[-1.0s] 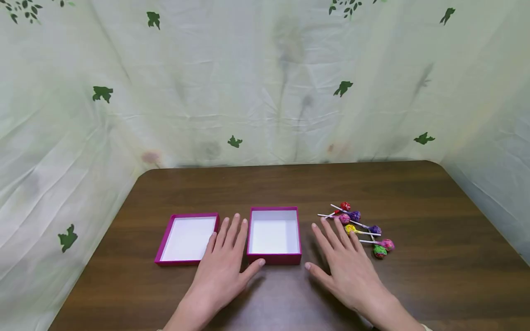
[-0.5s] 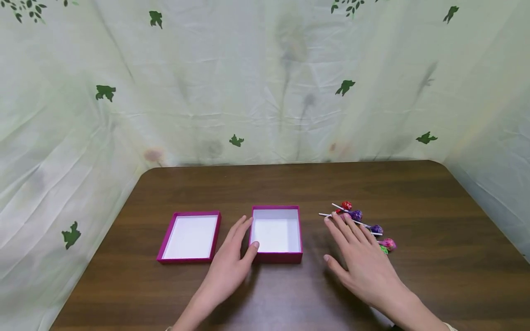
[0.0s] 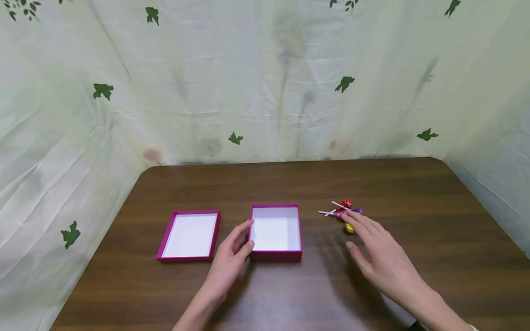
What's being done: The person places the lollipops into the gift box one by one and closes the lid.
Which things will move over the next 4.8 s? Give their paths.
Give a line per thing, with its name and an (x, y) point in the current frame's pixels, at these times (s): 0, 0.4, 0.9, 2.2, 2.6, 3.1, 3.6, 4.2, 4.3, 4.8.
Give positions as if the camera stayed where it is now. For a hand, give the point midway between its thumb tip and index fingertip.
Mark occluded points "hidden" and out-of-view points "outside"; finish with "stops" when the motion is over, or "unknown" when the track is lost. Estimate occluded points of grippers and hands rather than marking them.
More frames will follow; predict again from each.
yellow lollipop: (349, 228) (349, 228) (349, 228) (347, 227) (345, 225) (342, 224) (330, 223) (312, 224) (309, 223) (290, 217)
right hand: (336, 229) (351, 229) (350, 226) (336, 229) (335, 226) (332, 226) (321, 226) (303, 228) (300, 227) (281, 220)

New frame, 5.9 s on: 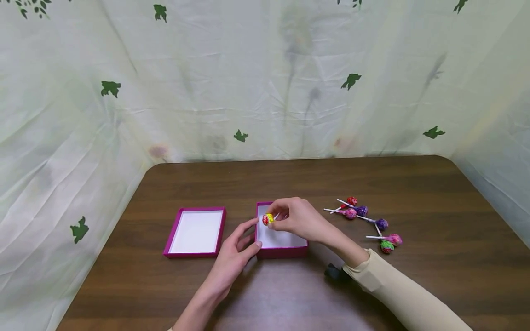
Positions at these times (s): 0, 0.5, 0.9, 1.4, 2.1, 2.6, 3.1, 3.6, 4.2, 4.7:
right hand: (262, 222) (258, 219) (256, 219) (256, 219) (256, 219) (256, 218) (258, 217) (261, 216) (294, 216) (328, 214)

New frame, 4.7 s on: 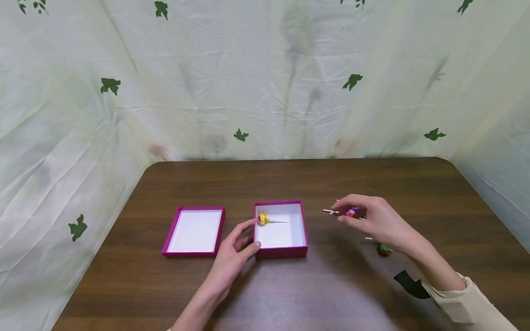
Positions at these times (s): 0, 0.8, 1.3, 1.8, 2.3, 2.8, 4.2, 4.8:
pink lollipop: (350, 212) (345, 217) (348, 231) (343, 235) (334, 237) (332, 236) (298, 217) (274, 217)
right hand: (328, 215) (336, 218) (338, 228) (333, 235) (326, 239) (322, 238) (288, 219) (264, 219)

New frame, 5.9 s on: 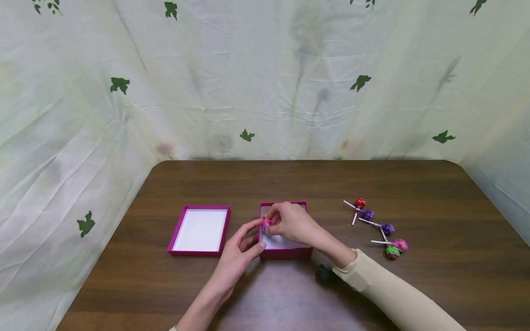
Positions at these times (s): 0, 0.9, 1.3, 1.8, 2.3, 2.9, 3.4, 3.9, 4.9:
right hand: (260, 226) (265, 224) (264, 225) (264, 224) (270, 221) (293, 217) (333, 208) (352, 198) (339, 206)

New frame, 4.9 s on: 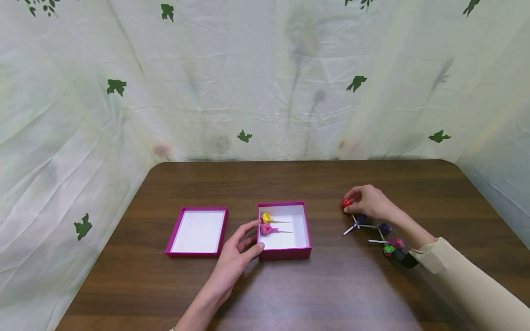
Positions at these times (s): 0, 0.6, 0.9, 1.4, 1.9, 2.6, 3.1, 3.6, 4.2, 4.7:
red lollipop: (346, 203) (342, 201) (340, 200) (336, 204) (319, 211) (287, 220) (270, 230) (266, 237) stops
right hand: (337, 206) (333, 204) (332, 203) (327, 207) (314, 214) (282, 222) (264, 231) (260, 237) stops

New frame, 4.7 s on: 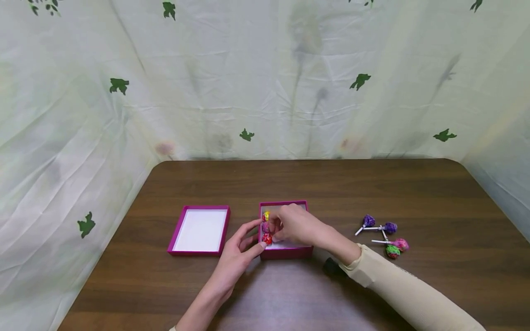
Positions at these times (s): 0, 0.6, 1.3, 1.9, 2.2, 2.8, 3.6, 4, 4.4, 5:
purple lollipop: (368, 221) (368, 221) (368, 221) (368, 221) (368, 221) (357, 219) (345, 219) (343, 223) (342, 223) (342, 227)
right hand: (265, 236) (263, 228) (300, 212) (346, 212) (358, 215) (347, 220) (336, 221) (335, 222) (332, 226) (334, 228)

